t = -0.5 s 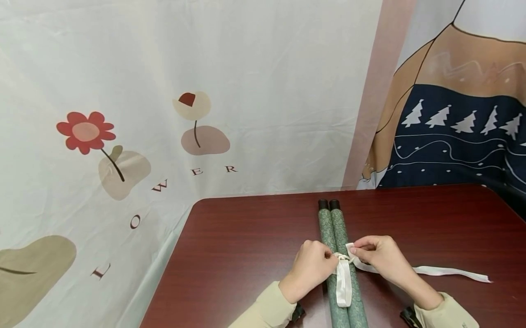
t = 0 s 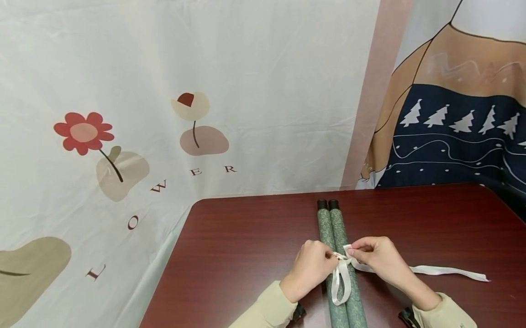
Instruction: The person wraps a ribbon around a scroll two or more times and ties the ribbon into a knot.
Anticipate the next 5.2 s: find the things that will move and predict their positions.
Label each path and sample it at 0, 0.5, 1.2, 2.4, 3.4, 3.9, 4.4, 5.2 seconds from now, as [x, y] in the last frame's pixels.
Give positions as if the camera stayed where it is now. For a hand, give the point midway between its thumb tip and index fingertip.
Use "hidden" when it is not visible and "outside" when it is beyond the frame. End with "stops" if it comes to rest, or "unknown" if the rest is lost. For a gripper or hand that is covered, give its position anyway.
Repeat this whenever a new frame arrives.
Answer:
white ribbon: [344, 261] [341, 256] stops
left hand: [323, 263] [318, 258] [325, 248] [330, 260] [327, 269] [327, 270] [330, 270] [311, 280]
right hand: [342, 252] [346, 251] [331, 248] [330, 254] [331, 249] [325, 253] [327, 252] [333, 245]

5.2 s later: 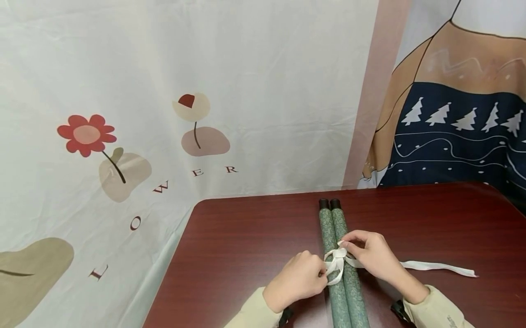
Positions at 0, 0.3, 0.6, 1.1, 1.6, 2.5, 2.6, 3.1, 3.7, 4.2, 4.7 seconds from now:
left hand: [312, 280] [307, 281] [304, 278] [301, 275] [299, 274] [297, 269] stops
right hand: [335, 244] [339, 237] [342, 234] [352, 227] [357, 229] unknown

